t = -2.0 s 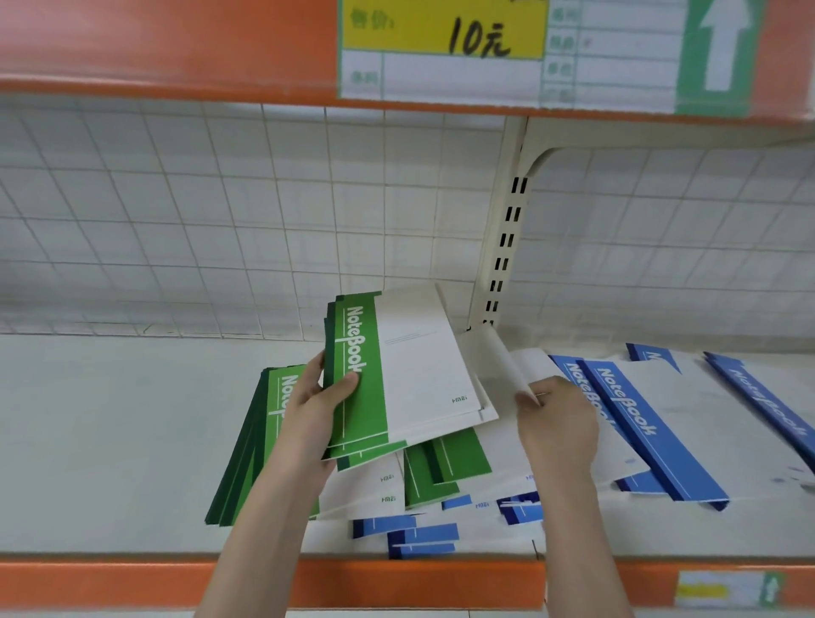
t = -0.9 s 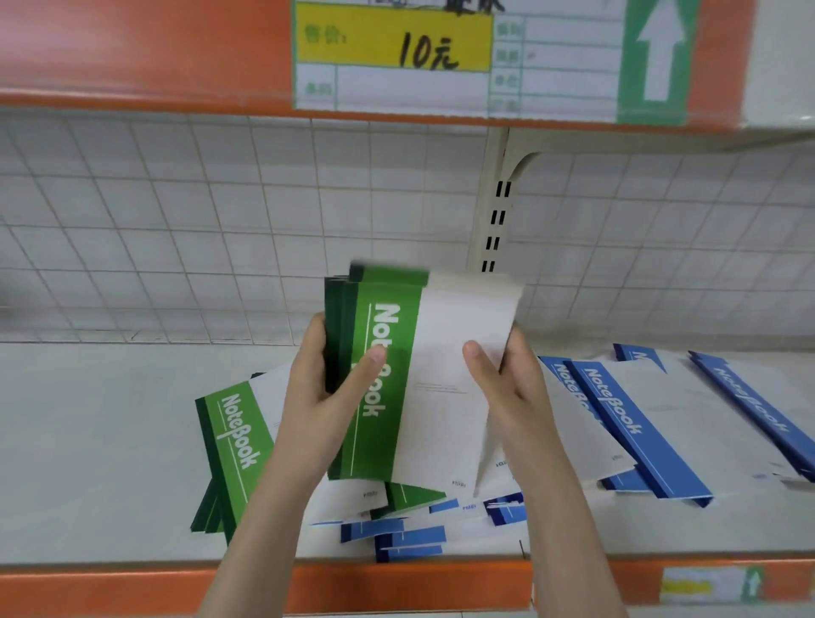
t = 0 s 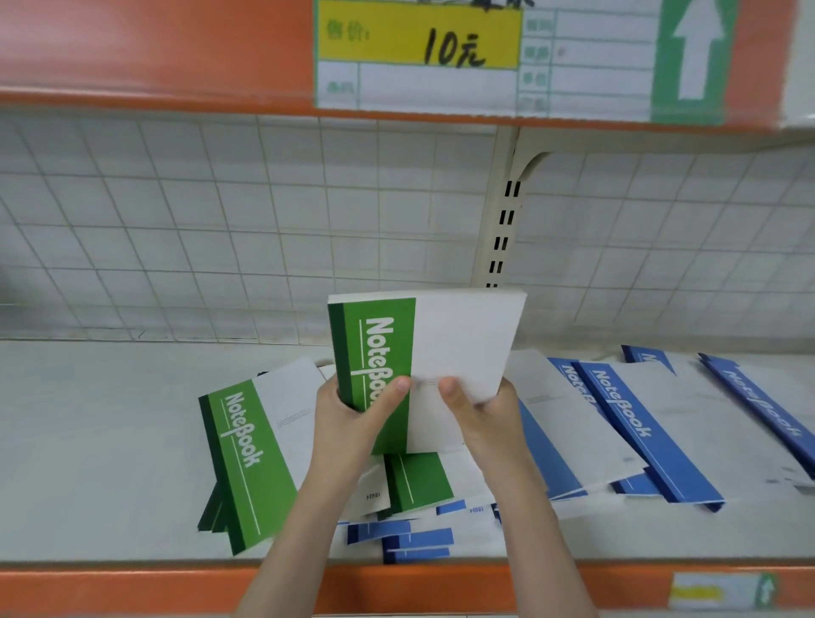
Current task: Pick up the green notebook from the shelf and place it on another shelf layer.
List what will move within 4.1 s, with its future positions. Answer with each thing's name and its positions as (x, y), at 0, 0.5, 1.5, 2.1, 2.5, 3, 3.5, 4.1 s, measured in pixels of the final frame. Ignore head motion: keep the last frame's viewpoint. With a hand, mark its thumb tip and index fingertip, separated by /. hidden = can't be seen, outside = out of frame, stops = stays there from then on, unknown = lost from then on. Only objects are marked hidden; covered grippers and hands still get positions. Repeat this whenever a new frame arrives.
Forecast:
stack of green notebooks: (423, 367) (416, 382) (468, 407) (577, 456) outside hidden hidden hidden
left hand: (418, 372)/(403, 355) (402, 369)/(396, 371) (449, 397)/(443, 385) (553, 433)/(544, 428) outside outside outside outside
right hand: (440, 379)/(433, 357) (465, 374)/(455, 345) (521, 407)/(519, 384) (645, 460)/(620, 439) outside unknown

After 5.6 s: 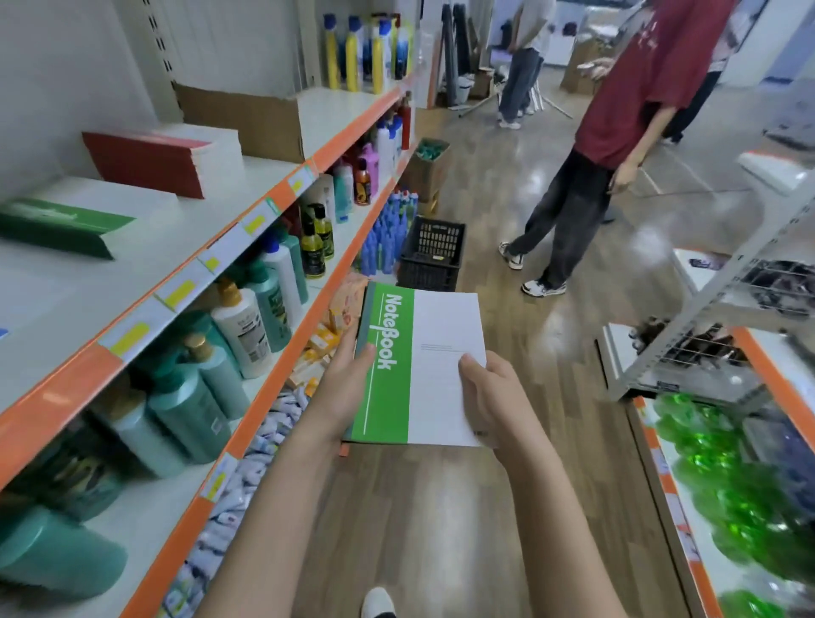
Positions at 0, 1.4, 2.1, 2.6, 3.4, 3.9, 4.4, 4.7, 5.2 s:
stack of green notebooks: (418, 364) (254, 223) (151, 177) (98, 179) (94, 186) (94, 186) (97, 169) (96, 179) (97, 178)
left hand: (372, 340)/(365, 312) (205, 241)/(172, 233) (85, 194)/(74, 186) (31, 206)/(59, 215) (38, 219)/(53, 214) (27, 218)/(55, 206) (141, 213)/(105, 218) (136, 249)/(86, 249) (136, 249)/(86, 247)
right hand: (461, 355)/(447, 355) (260, 215)/(253, 225) (178, 168)/(161, 169) (126, 164)/(115, 169) (107, 187)/(124, 193) (107, 182)/(110, 195) (147, 211)/(115, 175) (167, 222)/(142, 200) (167, 219)/(143, 197)

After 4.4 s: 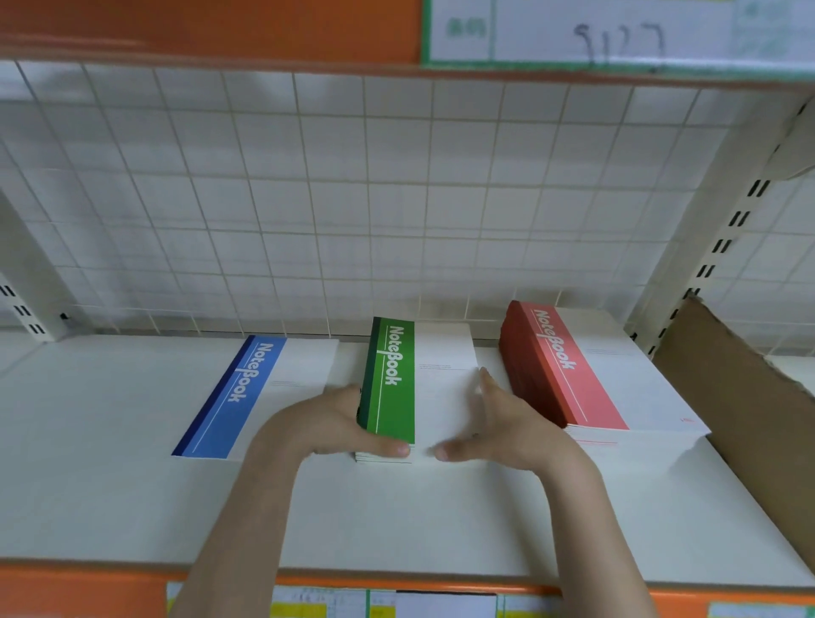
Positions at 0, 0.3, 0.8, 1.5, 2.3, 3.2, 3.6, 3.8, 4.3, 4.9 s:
left hand: (411, 455)/(403, 412) (386, 468)/(372, 418) (386, 468)/(374, 417) (260, 437)/(253, 419) outside unknown
right hand: (432, 448)/(483, 364) (447, 468)/(473, 408) (448, 469)/(475, 409) (361, 430)/(364, 411) outside unknown

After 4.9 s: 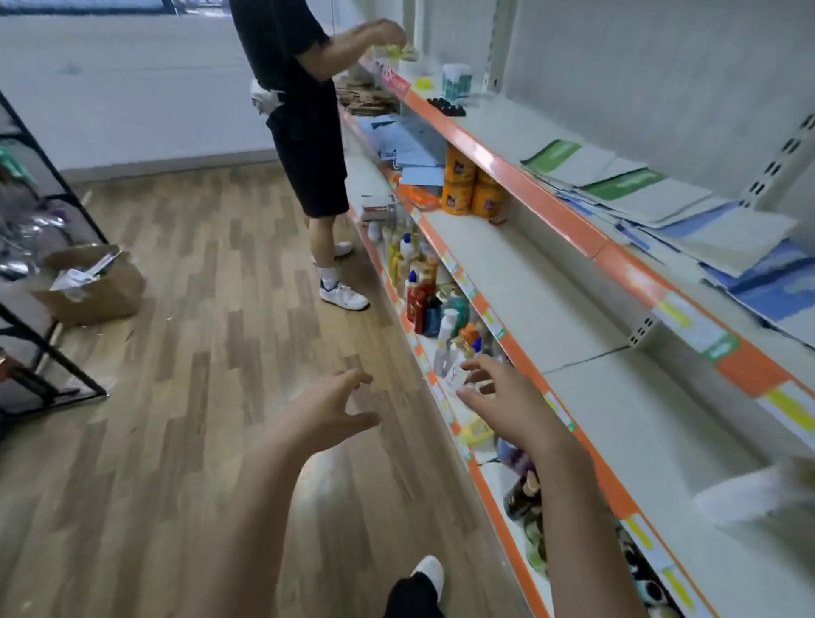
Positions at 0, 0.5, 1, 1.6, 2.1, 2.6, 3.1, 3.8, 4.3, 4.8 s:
left hand: (379, 412)/(372, 374) (530, 291)/(531, 266) (605, 252)/(616, 237) (577, 178)/(586, 172) (589, 174)/(596, 172) (581, 172)/(572, 160) (590, 179)/(571, 141) (602, 155)/(607, 154) (582, 170)/(563, 147) (607, 136)/(600, 157)
right hand: (458, 384)/(459, 363) (586, 295)/(588, 284) (645, 259)/(652, 252) (613, 182)/(620, 176) (623, 180)/(631, 179) (611, 180)/(618, 181) (614, 177)/(634, 169) (581, 182)/(620, 153) (586, 172)/(619, 154) (601, 183)/(628, 149)

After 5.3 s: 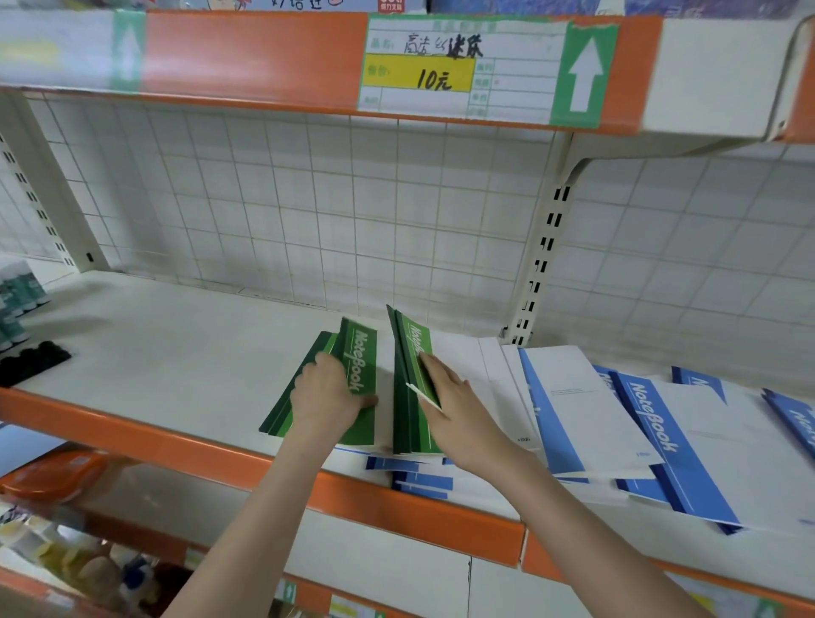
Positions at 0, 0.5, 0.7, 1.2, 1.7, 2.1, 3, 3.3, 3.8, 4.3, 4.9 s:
stack of green notebooks: (446, 386) (403, 340) (400, 337) (425, 374) (366, 348) (387, 351) (376, 351) (402, 362) (402, 355) (417, 318) (440, 343)
left hand: (379, 398)/(334, 375) (335, 315)/(332, 279) (342, 312)/(336, 279) (398, 376)/(378, 358) (322, 359)/(328, 348) (344, 362)/(349, 360) (343, 361)/(338, 354) (365, 366)/(364, 360) (370, 362)/(361, 346) (377, 338)/(369, 300) (412, 301)/(405, 281)
right hand: (419, 395)/(418, 345) (436, 393)/(417, 326) (435, 388)/(421, 314) (384, 422)/(411, 344) (420, 455)/(432, 392) (417, 396)/(437, 412) (401, 454)/(424, 386) (404, 408)/(433, 423) (408, 408)/(430, 387) (463, 351)/(469, 355) (469, 318)/(483, 296)

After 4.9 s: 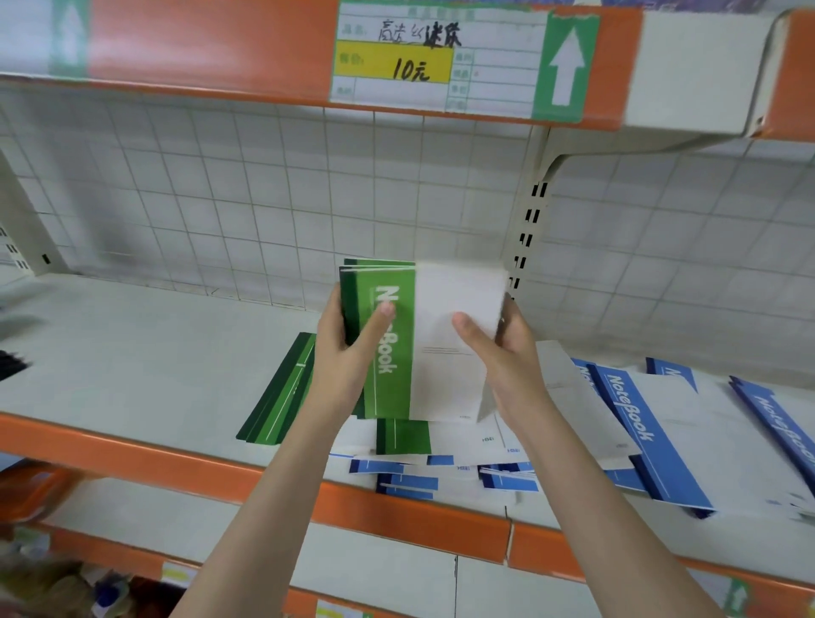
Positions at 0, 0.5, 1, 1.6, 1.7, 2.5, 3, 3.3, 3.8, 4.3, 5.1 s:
stack of green notebooks: (422, 342) (422, 342) (458, 353) outside outside hidden hidden hidden hidden hidden hidden
left hand: (393, 301)/(384, 280) (417, 362)/(413, 345) (457, 349)/(429, 356) (721, 497)/(734, 519) outside unknown
right hand: (450, 316)/(464, 294) (427, 355)/(426, 346) (505, 347)/(489, 339) outside outside unknown

